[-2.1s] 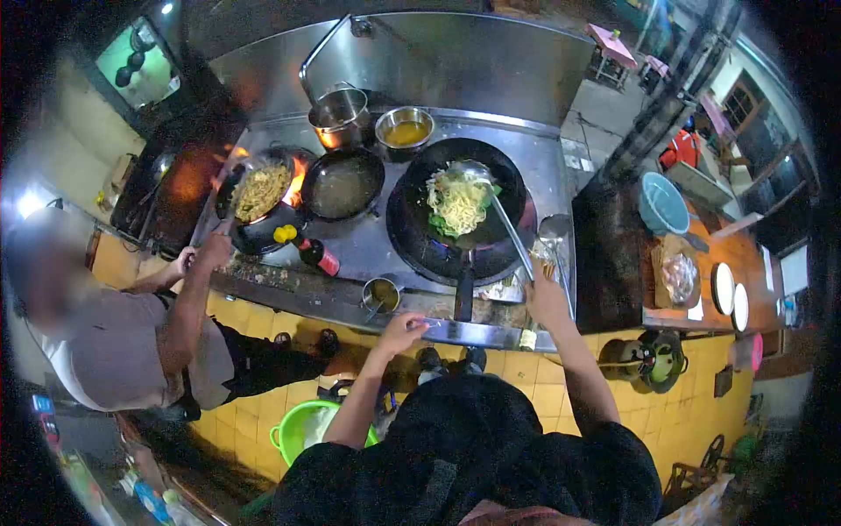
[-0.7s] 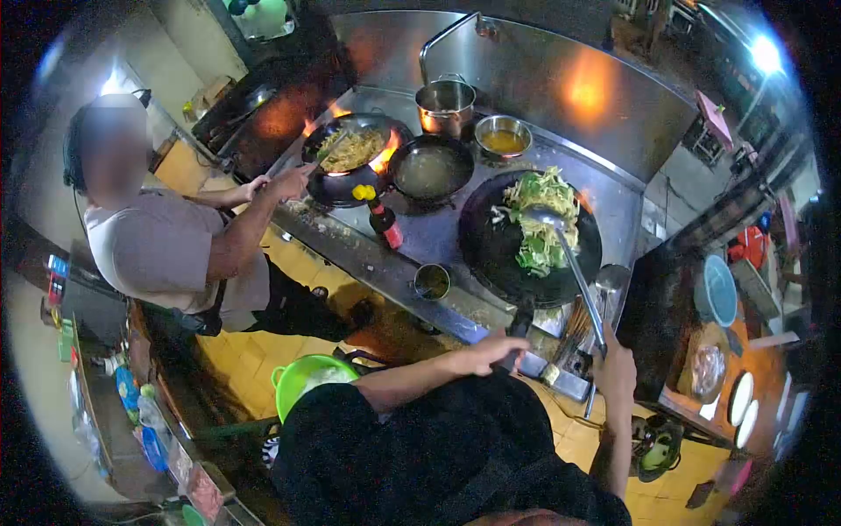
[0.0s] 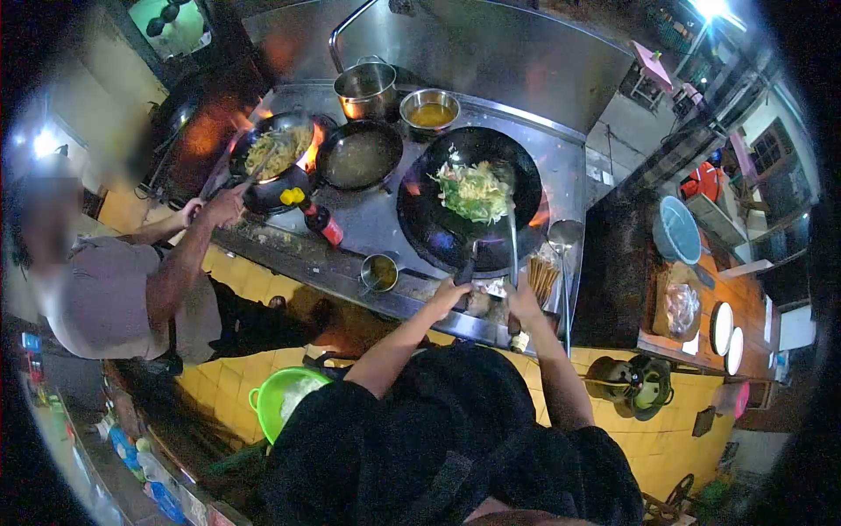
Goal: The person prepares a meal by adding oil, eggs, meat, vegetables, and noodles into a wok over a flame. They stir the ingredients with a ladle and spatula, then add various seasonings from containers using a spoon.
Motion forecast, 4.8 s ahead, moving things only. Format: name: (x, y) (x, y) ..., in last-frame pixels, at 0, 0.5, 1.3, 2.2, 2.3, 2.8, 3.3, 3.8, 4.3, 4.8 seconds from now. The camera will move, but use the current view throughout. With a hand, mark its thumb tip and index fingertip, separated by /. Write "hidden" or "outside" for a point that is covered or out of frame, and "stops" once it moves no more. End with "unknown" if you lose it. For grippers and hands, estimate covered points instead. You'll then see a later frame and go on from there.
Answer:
large black wok: (476, 187) (480, 182) (482, 211) (484, 183) (484, 183) (484, 183) (484, 183) (484, 183) (484, 183) (476, 187)
long steel ladle: (511, 226) (493, 229) (514, 253) (511, 239) (511, 241) (514, 248) (511, 242) (512, 242) (509, 232) (494, 229)
left hand: (473, 286)/(473, 287) (482, 278)/(480, 281) (487, 305)/(482, 314) (467, 187)/(454, 107) (480, 239)/(472, 34) unknown
right hand: (514, 285)/(517, 275) (522, 294)/(523, 275) (553, 314)/(549, 289) (519, 308)/(531, 285) (516, 306)/(529, 285) (519, 311)/(530, 294) (517, 315)/(527, 301) (521, 313)/(529, 294) (516, 284)/(518, 281) (527, 291)/(530, 272)

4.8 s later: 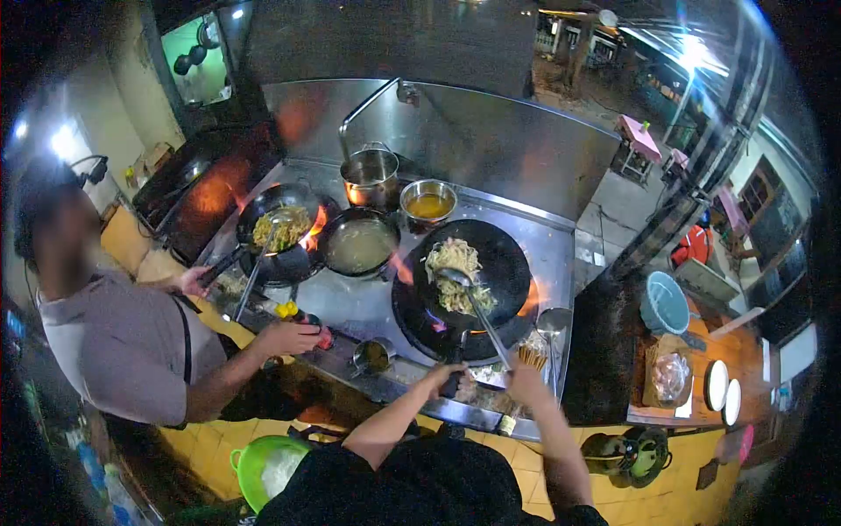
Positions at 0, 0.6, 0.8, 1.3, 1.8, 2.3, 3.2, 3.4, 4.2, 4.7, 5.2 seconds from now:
large black wok: (468, 279) (466, 301) (469, 298) (469, 278) (469, 277) (470, 276) (467, 309) (470, 298) (469, 279) (472, 278) (461, 300)
long steel ladle: (484, 321) (490, 342) (501, 343) (494, 321) (485, 311) (494, 326) (498, 344) (494, 345) (497, 321) (487, 314) (492, 333)
left hand: (465, 367)/(466, 374) (488, 404)/(485, 413) (471, 384)/(467, 395) (460, 369)/(457, 372) (459, 368)/(457, 369) (459, 368)/(455, 371) (489, 368)/(487, 376) (476, 387)/(478, 396) (461, 369)/(458, 371) (461, 369)/(459, 370) (480, 363)/(477, 370)
right hand: (514, 378)/(517, 360) (532, 405)/(530, 382) (534, 400)/(534, 377) (508, 373)/(517, 353) (503, 369)/(505, 359) (517, 371)/(520, 356) (538, 396)/(538, 371) (529, 404)/(533, 378) (516, 376)/(523, 354) (504, 366)/(509, 352) (526, 384)/(528, 361)

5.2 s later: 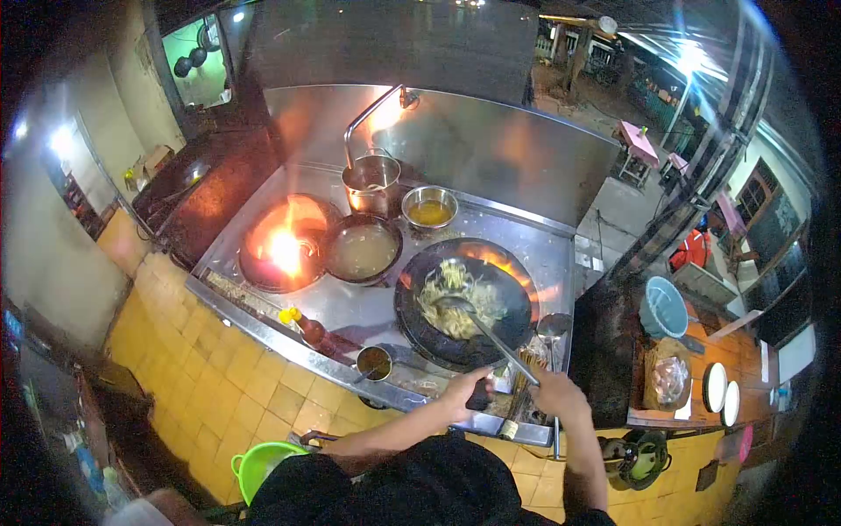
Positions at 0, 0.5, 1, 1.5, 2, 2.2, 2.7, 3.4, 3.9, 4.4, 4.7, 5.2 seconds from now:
large black wok: (464, 306) (470, 308) (469, 294) (473, 283) (470, 281) (469, 308) (471, 306) (468, 304) (466, 308) (468, 301) (468, 302) (476, 290)
long steel ladle: (495, 339) (490, 344) (517, 328) (511, 327) (481, 328) (503, 346) (494, 361) (493, 356) (490, 366) (490, 359) (497, 369) (497, 332)
left hand: (483, 368)/(480, 375) (489, 411)/(486, 419) (463, 383)/(461, 388) (463, 374)/(459, 375) (466, 373)/(462, 378) (488, 376)/(487, 384) (481, 392)/(479, 400) (467, 409)/(463, 417) (462, 381)/(457, 391) (463, 392)/(458, 400) (455, 381)/(453, 391) (452, 373)/(450, 374)
right hand: (529, 389)/(531, 367) (525, 411)/(529, 386) (538, 398)/(544, 367) (508, 381)/(515, 368) (501, 385)/(503, 371) (534, 391)/(536, 372) (524, 412)/(528, 393) (521, 417)/(524, 393) (510, 421)/(512, 402) (507, 422)/(516, 404) (516, 423)/(522, 404) (499, 397)/(513, 376)

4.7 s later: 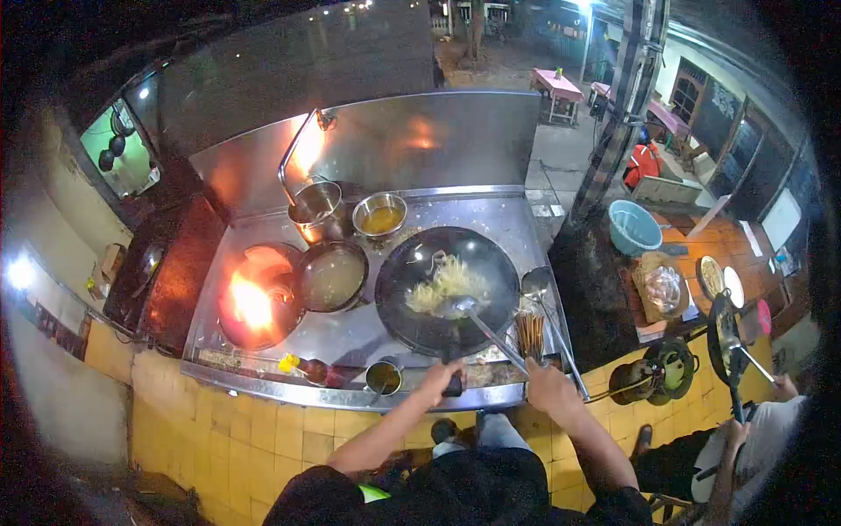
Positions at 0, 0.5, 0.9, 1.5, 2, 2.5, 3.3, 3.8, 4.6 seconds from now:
long steel ladle: (497, 341) (484, 307) (504, 330) (621, 522) outside hidden hidden hidden hidden
left hand: (463, 366)/(465, 376) (458, 360)/(456, 362) (467, 383)/(465, 385) outside outside unknown
right hand: (535, 382)/(533, 363) (509, 365)/(514, 341) (510, 393)/(522, 374) outside unknown

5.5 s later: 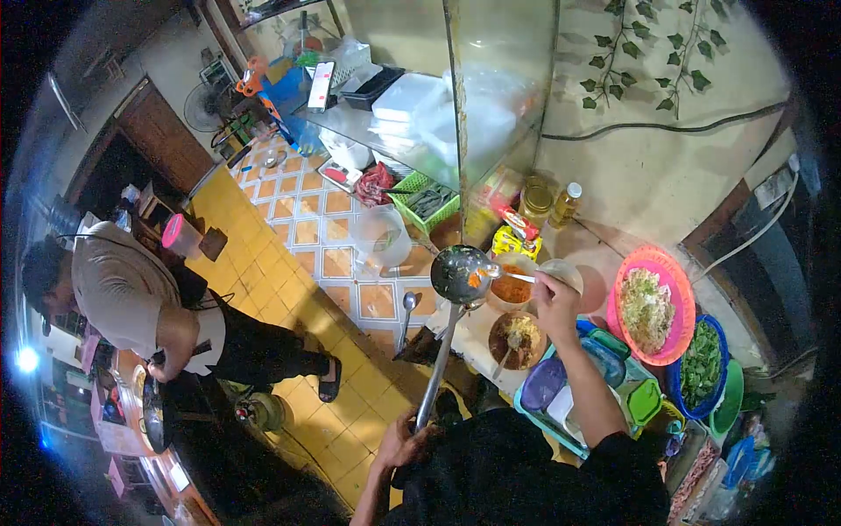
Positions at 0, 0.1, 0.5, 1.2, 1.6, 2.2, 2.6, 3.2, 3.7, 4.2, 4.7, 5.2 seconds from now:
long steel ladle: (443, 350) (443, 350) (440, 347) (522, 348) (526, 369) (522, 385) (536, 375) (546, 395) (536, 388) (532, 385) (531, 391) (502, 384)
small metal spoon: (507, 274) (510, 274) (544, 284) hidden hidden hidden hidden hidden hidden hidden hidden hidden
small seasoning spoon: hidden hidden hidden (592, 419) (593, 421) (594, 423) (594, 425) (633, 373) (577, 418) (595, 420) (632, 348) (601, 357)
left hand: (434, 428)/(426, 419) (434, 427)/(425, 416) (426, 424)/(419, 414) (470, 416)/(463, 406) (489, 446)/(482, 436) (504, 462)/(494, 454) (503, 451)/(490, 438) (493, 463)/(487, 447) (498, 456)/(488, 437) (490, 449)/(484, 432) (492, 457)/(483, 443) (474, 457)/(462, 445)
right hand: (539, 280)/(538, 272) (542, 280)/(540, 273) (551, 284)/(550, 274) (605, 424)/(606, 422) (587, 413)/(587, 412) (587, 421)/(588, 419) (609, 434)/(603, 429) (645, 396)/(643, 394) (588, 422)/(589, 422) (614, 426)/(611, 421) (653, 365)/(648, 362) (604, 367)/(604, 368)

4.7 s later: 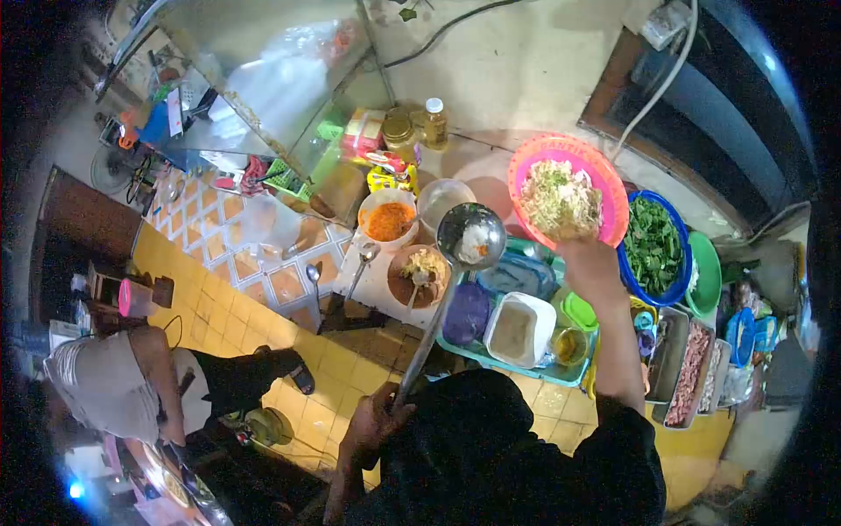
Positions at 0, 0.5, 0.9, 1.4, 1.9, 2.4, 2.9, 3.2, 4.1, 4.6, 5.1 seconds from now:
long steel ladle: (432, 326) (403, 327) (420, 322) (431, 321) (475, 289) (579, 308) (574, 392) (564, 432) (582, 406) (595, 355) (581, 368)
small seasoning spoon: (536, 249) (514, 267) (501, 278) (508, 251) hidden hidden hidden hidden hidden hidden hidden
left hand: (411, 408)/(401, 394) (396, 411)/(384, 401) (413, 404)/(400, 392) (418, 405)/(404, 393) (446, 385)/(438, 374) (541, 405)/(526, 397) (544, 474)/(536, 464) (549, 498)/(540, 490) (573, 483)/(560, 477) (579, 445)/(567, 432) (542, 449)/(537, 434)
right hand: (571, 262)/(564, 259) (526, 277)/(528, 277) (514, 280)/(508, 279) (538, 258)/(531, 257) (601, 317)/(604, 299) (634, 359)/(646, 327) (645, 350)/(657, 318) (643, 353)/(659, 318) (636, 356)/(642, 326) (629, 402)/(639, 378) (624, 376)/(652, 359)

